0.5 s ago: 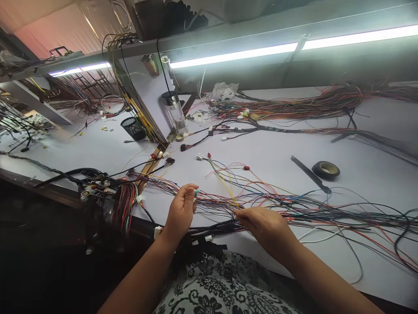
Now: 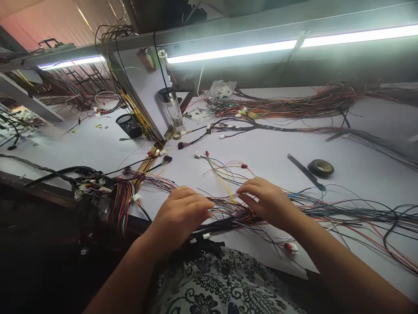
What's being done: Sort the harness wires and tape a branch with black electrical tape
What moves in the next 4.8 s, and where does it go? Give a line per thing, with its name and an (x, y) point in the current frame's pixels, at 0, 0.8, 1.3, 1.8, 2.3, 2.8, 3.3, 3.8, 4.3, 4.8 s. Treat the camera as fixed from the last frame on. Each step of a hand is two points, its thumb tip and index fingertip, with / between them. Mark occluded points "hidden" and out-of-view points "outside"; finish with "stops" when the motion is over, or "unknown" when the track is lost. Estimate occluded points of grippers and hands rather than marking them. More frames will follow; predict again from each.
small white and teal connector: (210, 211) (214, 192) (221, 195) (204, 194) (198, 199) (198, 197) (200, 199) (202, 200) (204, 202) (207, 204)
left hand: (206, 216)/(215, 209) (230, 195)/(227, 193) (237, 198)/(233, 199) (221, 193)/(218, 193) (198, 189)/(204, 193) (197, 197)/(197, 190) (199, 201)/(199, 192) (200, 202)/(201, 195) (204, 204)/(205, 198) (206, 206)/(207, 199)
right hand: (243, 195)/(239, 195) (237, 200)/(237, 187) (238, 201)/(239, 187) (234, 194)/(229, 192) (216, 193)/(208, 190) (213, 201)/(211, 202) (214, 204)/(216, 208) (215, 203)/(217, 208) (217, 205)/(217, 209) (214, 206)/(215, 213)

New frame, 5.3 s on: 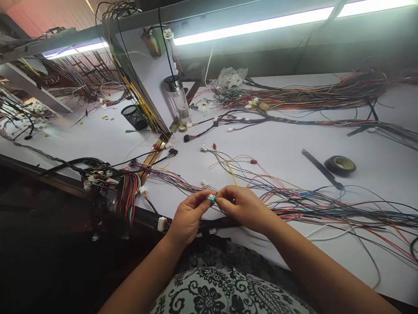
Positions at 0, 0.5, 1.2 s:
small white and teal connector: (212, 199) (212, 199) (216, 178)
left hand: (212, 202)/(212, 194) (211, 203)/(213, 195) (226, 183)/(228, 176)
right hand: (219, 200)/(220, 206) (219, 201)/(217, 204) (218, 189)/(223, 197)

